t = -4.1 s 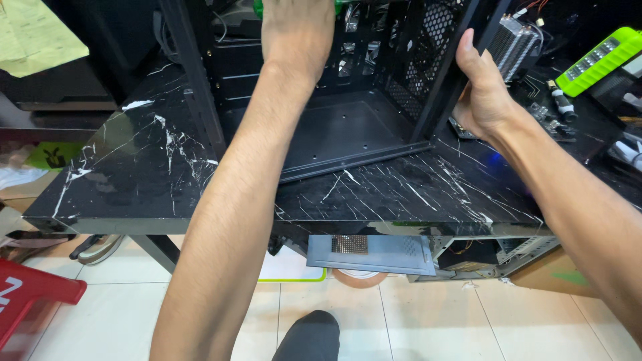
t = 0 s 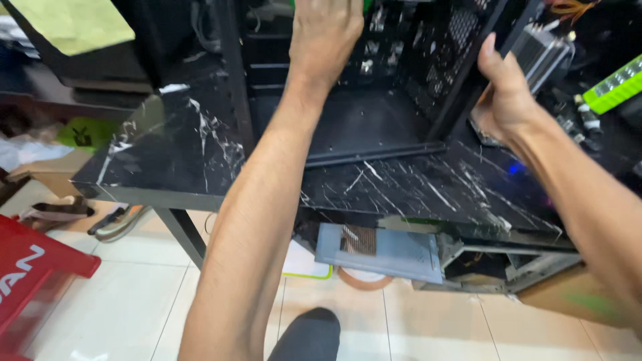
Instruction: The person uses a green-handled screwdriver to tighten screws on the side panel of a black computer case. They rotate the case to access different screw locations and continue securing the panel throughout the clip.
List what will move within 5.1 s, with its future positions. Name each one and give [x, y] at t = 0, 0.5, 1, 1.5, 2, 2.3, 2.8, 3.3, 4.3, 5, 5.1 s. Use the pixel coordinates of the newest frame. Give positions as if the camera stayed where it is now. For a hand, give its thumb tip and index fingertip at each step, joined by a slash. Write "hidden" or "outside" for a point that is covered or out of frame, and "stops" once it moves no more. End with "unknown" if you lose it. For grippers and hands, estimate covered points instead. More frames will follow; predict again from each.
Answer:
right hand: [486, 44]/[455, 50] [482, 34]/[462, 41] [472, 40]/[457, 41] [470, 41]/[455, 41] [470, 44]/[454, 43] [469, 41]/[453, 39] [474, 43]/[455, 45] [475, 42]/[451, 45] [472, 48]/[449, 54] [468, 44]/[453, 39] [466, 45]/[451, 41]

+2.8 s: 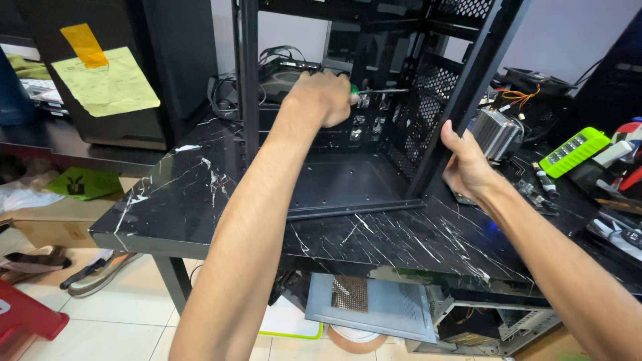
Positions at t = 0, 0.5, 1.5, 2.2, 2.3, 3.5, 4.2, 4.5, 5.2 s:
green-handled screwdriver: [354, 93] [355, 86] [355, 87] [355, 90] [356, 86] [359, 87] [354, 92] [362, 78] [352, 94]
left hand: [352, 107]/[341, 101] [337, 84]/[342, 85] [349, 104]/[347, 81] [353, 100]/[346, 86] [351, 94]/[349, 79] [343, 90]/[346, 75] [358, 101]/[330, 115] [346, 85]/[353, 69] [341, 114]/[343, 107]

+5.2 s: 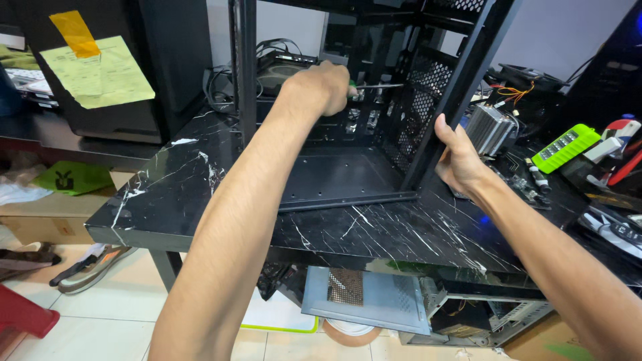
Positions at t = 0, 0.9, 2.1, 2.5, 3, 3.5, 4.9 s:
left hand: [341, 107]/[342, 100] [352, 106]/[339, 91] [338, 93]/[336, 76] [354, 95]/[327, 102] [344, 77]/[344, 61] [358, 102]/[334, 100] [343, 102]/[329, 98]

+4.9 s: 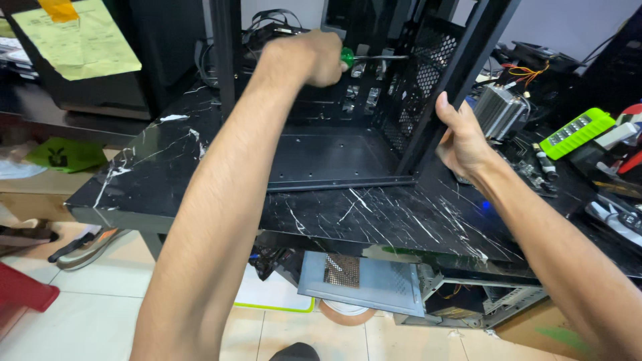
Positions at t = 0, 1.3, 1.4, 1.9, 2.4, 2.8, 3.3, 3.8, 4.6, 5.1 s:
left hand: [343, 76]/[329, 73] [335, 58]/[335, 38] [333, 57]/[339, 37] [337, 78]/[331, 75] [333, 65]/[330, 58] [338, 83]/[329, 63] [352, 79]/[330, 64] [331, 71]/[338, 46] [331, 68]/[332, 42] [332, 77]/[334, 56]

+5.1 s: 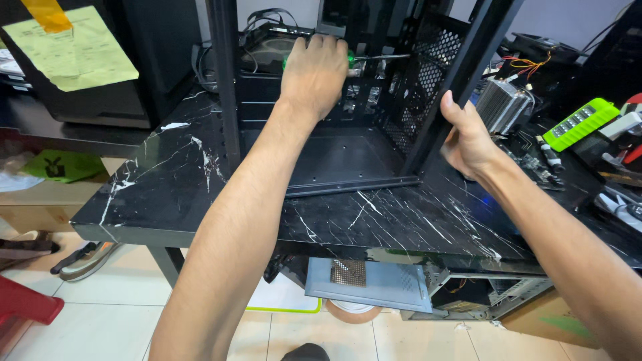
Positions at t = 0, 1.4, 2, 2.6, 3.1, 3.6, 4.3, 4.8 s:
green-handled screwdriver: [350, 60] [378, 155] outside outside outside outside [464, 318] [435, 310]
small metal screw: hidden hidden hidden hidden hidden hidden [408, 244] [389, 227]
left hand: [337, 76]/[339, 54] [398, 174]/[360, 164] outside [586, 234]/[587, 222] [631, 231]/[632, 232] [472, 286]/[472, 278] [405, 236]/[410, 242] [399, 241]/[404, 239]
right hand: [444, 100]/[428, 100] [465, 103]/[455, 78] outside outside outside outside [448, 315]/[426, 333] [423, 308]/[398, 315]

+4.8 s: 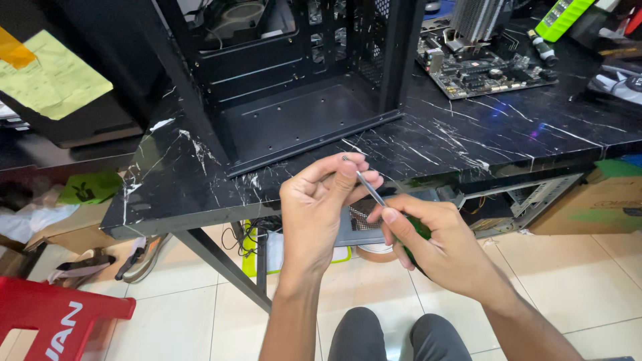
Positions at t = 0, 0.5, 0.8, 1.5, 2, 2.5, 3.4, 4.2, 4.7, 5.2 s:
green-handled screwdriver: [401, 219] [384, 243] [369, 191] [276, 66] [300, 78] [330, 88] [341, 93] [345, 92] [353, 92] [355, 92]
black computer case: [291, 70] [291, 70] [291, 70] [291, 70] [298, 75] [299, 93] [311, 93] [317, 90] [307, 87] [303, 87]
small metal screw: [345, 158] [343, 147] [371, 68] hidden hidden hidden hidden hidden hidden hidden
left hand: [353, 168]/[363, 166] [351, 166]/[365, 159] [343, 178]/[351, 138] [283, 102]/[274, 65] [294, 119]/[289, 82] [334, 136]/[308, 86] [340, 138]/[330, 117] [335, 131]/[326, 129] [344, 136]/[337, 91] [352, 144]/[339, 89]
right hand: [389, 219]/[373, 231] [374, 224]/[367, 235] [361, 169]/[362, 184] outside/[467, 11] [370, 92]/[382, 68] [393, 77]/[429, 71] [396, 70]/[394, 65] [395, 67]/[398, 51] [385, 66]/[395, 57] [381, 68]/[386, 37]

